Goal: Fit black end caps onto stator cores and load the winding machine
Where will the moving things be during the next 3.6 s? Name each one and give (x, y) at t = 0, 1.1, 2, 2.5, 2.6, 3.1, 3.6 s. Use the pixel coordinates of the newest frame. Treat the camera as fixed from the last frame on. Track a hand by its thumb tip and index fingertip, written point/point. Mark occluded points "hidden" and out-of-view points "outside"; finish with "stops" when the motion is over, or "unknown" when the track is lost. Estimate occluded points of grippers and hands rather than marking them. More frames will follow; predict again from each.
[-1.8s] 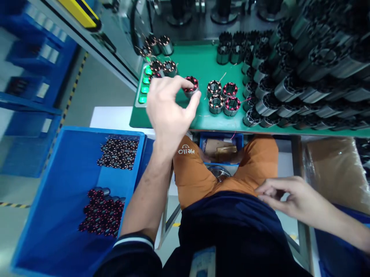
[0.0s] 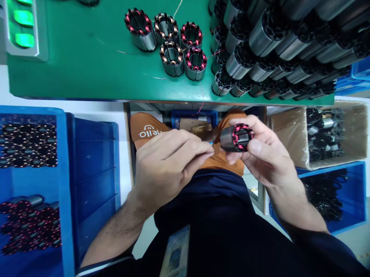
red-wound stator: (236, 138) (225, 156) (217, 162) (213, 154) (212, 157) (216, 163) (219, 153)
left hand: (210, 150)/(208, 152) (217, 150)/(215, 154) (222, 161)/(225, 149) (227, 157)/(220, 142) (231, 158)/(220, 146) (223, 158)/(227, 152) (217, 151)/(220, 155)
right hand: (241, 144)/(230, 124) (220, 172)/(220, 145) (255, 135)/(253, 142) (225, 163)/(229, 157) (228, 159)/(231, 155) (219, 158)/(218, 152) (225, 169)/(230, 165)

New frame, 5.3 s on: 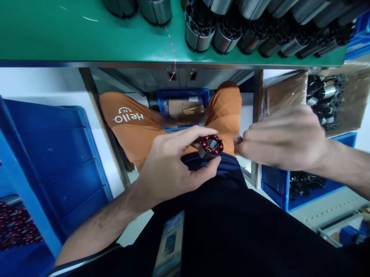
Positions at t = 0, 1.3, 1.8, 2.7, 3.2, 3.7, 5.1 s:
red-wound stator: (211, 147) (54, 28) outside stops
left hand: (212, 152)/(220, 138) (95, 45)/(76, 40) unknown
right hand: (224, 152)/(253, 151) (225, 144)/(222, 135) (222, 165)/(220, 162) unknown

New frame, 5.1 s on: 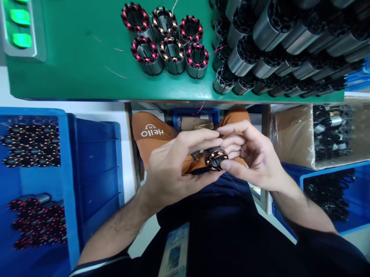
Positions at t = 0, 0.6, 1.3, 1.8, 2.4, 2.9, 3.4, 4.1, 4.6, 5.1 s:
copper-wound stator: (216, 159) (207, 158) (211, 159) (219, 154) (222, 165) (222, 163) (223, 165) (223, 161) (92, 83) (106, 23)
left hand: (226, 177)/(221, 135) (224, 172)/(209, 142) (225, 156)/(222, 146) (220, 150)/(222, 150) (231, 172)/(233, 162) (225, 168)/(232, 159) (225, 170)/(233, 157) (218, 166)/(233, 168) (126, 102)/(120, 98) (70, 2)/outside
right hand: (213, 177)/(217, 134) (217, 171)/(225, 152) (213, 156)/(216, 147) (226, 168)/(233, 165) (246, 163)/(245, 161) (242, 181)/(261, 171) (243, 176)/(270, 175) (248, 182)/(250, 175) (245, 170)/(255, 169) (228, 193)/(232, 188)

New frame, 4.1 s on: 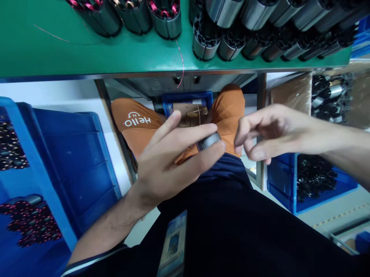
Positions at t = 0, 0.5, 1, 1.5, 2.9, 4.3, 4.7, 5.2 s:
copper-wound stator: (209, 142) outside outside stops
copper-wound stator: hidden hidden hidden hidden (206, 108) (209, 139) (199, 139) (193, 141)
left hand: (205, 148)/(221, 148) (57, 65)/(40, 56) unknown
right hand: (237, 161)/(241, 154) (238, 150)/(248, 149) (222, 175)/(226, 171) (214, 150)/(216, 148) (204, 123)/(208, 90) (213, 152)/(208, 115) (195, 153)/(198, 109) (203, 141)/(206, 131)

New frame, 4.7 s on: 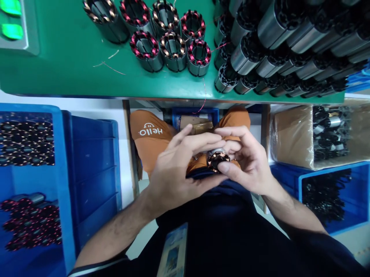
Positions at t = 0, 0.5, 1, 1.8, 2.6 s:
copper-wound stator: (218, 160) (212, 161) (204, 153) (200, 154) (218, 175)
left hand: (228, 179)/(222, 141) (224, 169)/(227, 148) (222, 163)/(213, 140) (212, 153)/(215, 147) (222, 181)/(229, 171)
right hand: (211, 171)/(215, 132) (219, 160)/(223, 153) (213, 166)/(218, 158) (209, 156)/(213, 155) (233, 179)/(237, 177)

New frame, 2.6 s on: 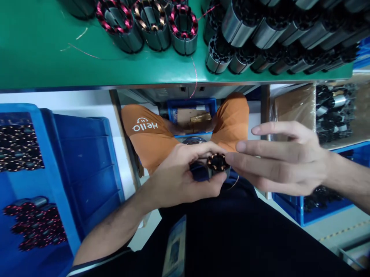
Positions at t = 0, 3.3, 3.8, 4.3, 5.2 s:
copper-wound stator: (217, 165) (153, 128) (137, 163) (153, 136) (172, 143)
light-blue-handled wire cutters: hidden hidden (344, 40) (255, 156) (215, 144)
left hand: (223, 171)/(230, 160) (162, 143)/(161, 134) unknown

